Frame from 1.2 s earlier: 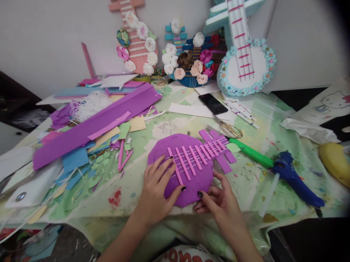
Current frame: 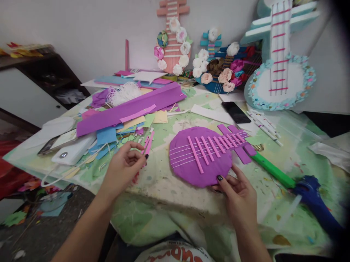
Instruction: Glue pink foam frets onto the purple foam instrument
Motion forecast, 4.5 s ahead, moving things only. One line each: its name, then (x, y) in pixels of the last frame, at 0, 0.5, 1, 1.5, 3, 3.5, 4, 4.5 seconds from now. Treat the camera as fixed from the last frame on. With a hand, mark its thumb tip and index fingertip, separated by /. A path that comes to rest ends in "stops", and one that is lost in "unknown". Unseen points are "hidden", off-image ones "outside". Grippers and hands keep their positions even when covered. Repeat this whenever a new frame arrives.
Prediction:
purple foam instrument: (203, 154) (206, 153) (206, 153) (207, 153) (206, 154) (204, 153) (194, 118) (195, 118)
pink foam fret strip: (148, 146) (184, 153) (185, 159) (187, 158) (187, 159) (185, 155) (171, 160) (177, 166)
left hand: (147, 157)/(144, 151) (188, 169)/(189, 165) (187, 175)/(178, 154) (193, 179)/(183, 151) (192, 180)/(185, 145) (189, 174)/(180, 140) (179, 188)/(161, 139) (174, 195)/(174, 147)
right hand: (219, 176)/(229, 162) (219, 178)/(229, 164) (220, 178)/(228, 165) (220, 178)/(228, 165) (220, 177)/(229, 164) (221, 176)/(229, 163) (204, 133)/(208, 122) (280, 183)/(276, 168)

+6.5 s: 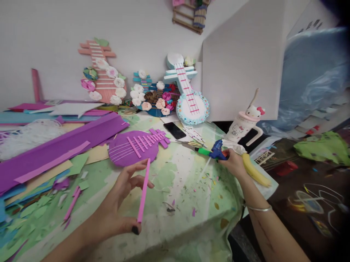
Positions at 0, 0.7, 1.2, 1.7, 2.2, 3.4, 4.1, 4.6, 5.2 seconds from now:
pink foam fret strip: (144, 191) (141, 178) (123, 176) (130, 170) (137, 165) (117, 162) (117, 162) (114, 161) (117, 162)
gold-handled scissors: (190, 143) (190, 143) (181, 140) (147, 164) (154, 175) (144, 182) stops
left hand: (139, 226)/(147, 167) (138, 201)/(142, 163) (98, 199)/(131, 168) (100, 174)/(137, 168) (104, 159)/(139, 166) (122, 160)/(118, 157) (121, 161)/(118, 157) (119, 160)/(115, 156) (122, 161)/(118, 157)
right hand: (219, 162)/(221, 155) (208, 143)/(204, 140) (194, 143)/(189, 138) (152, 171)/(156, 160) (154, 174)/(159, 163) (151, 184)/(161, 181) stops

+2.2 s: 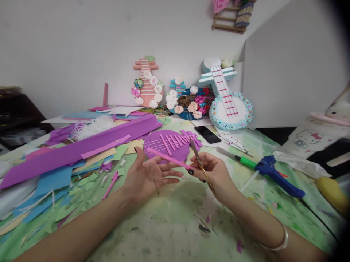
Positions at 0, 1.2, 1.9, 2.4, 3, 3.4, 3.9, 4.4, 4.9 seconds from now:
pink foam fret strip: (170, 159) (152, 152) (152, 152) (150, 150) (152, 152) (154, 153) (155, 155) (158, 158) (159, 159)
gold-handled scissors: (201, 166) (183, 176) stops
left hand: (142, 145)/(172, 160) (157, 150)/(153, 147) (156, 151)/(153, 147) (155, 150)/(151, 146) (157, 151)/(153, 147) (158, 153)/(155, 149) (161, 155)/(158, 152) (163, 157)/(160, 154) (163, 159)/(160, 156)
right hand: (189, 173)/(194, 162) (182, 186)/(194, 185) (183, 185)/(195, 185) (182, 185)/(193, 186) (183, 184)/(193, 186) (183, 183)/(195, 187) (184, 182)/(196, 188) (184, 183)/(197, 189) (182, 185)/(195, 189)

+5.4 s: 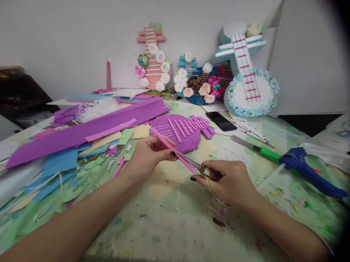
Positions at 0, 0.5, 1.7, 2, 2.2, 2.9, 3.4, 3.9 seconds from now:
pink foam fret strip: (173, 150) (169, 146) (176, 153) (177, 154) (178, 156) (178, 156) (175, 152) (175, 152)
left hand: (180, 152)/(175, 145) (176, 145)/(171, 141) (181, 154)/(176, 148) (182, 157)/(177, 149) (182, 157)/(177, 150) (182, 158)/(179, 151) (180, 152)/(167, 127) (179, 152)/(166, 122)
right hand: (195, 175)/(211, 182) (195, 175)/(212, 182) (195, 177)/(208, 184) (194, 177)/(210, 185) (192, 179)/(209, 187) (190, 182)/(209, 186) (200, 180)/(193, 170) (196, 179)/(193, 168)

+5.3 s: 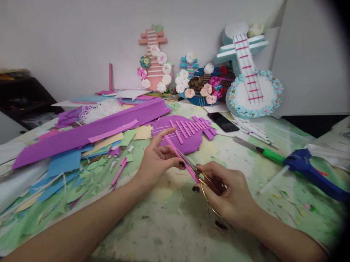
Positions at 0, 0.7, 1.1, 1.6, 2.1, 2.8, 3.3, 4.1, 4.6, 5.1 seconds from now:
left hand: (186, 160)/(176, 130) (185, 161)/(177, 131) (187, 162)/(179, 135) (188, 162)/(179, 133) (189, 164)/(180, 133) (192, 167)/(182, 135) (194, 170)/(184, 137) (194, 173)/(186, 141) (193, 171)/(185, 137) (192, 170)/(184, 136)
right hand: (200, 184)/(196, 176) (202, 184)/(194, 176) (201, 184)/(195, 178) (201, 182)/(195, 177) (202, 184)/(195, 174) (202, 184)/(195, 171) (203, 183)/(195, 170) (203, 186)/(193, 169) (202, 185)/(196, 168) (202, 183)/(195, 166)

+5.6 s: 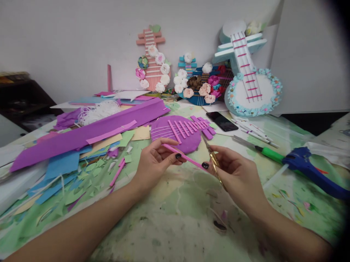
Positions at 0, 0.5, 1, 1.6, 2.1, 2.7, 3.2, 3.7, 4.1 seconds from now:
pink foam fret strip: (185, 156) (194, 163) (196, 181) (161, 136) (158, 136) (154, 133) (159, 135) (162, 137) (163, 140)
gold-handled scissors: (213, 157) (221, 149) (214, 152) (205, 165) (201, 166) (202, 164) (202, 164) (203, 165) (203, 167)
left hand: (182, 154)/(179, 145) (189, 173)/(185, 176) (199, 186)/(200, 181) (170, 142)/(167, 141) (169, 142)/(166, 138) (165, 139)/(162, 138) (170, 143)/(166, 141) (172, 143)/(167, 142) (173, 146)/(170, 145)
right hand: (207, 162)/(207, 149) (213, 152)/(217, 145) (207, 159)/(210, 147) (201, 177)/(200, 166) (203, 174)/(199, 158) (207, 167)/(202, 157) (204, 169)/(201, 158) (204, 167)/(203, 158) (203, 170)/(202, 160)

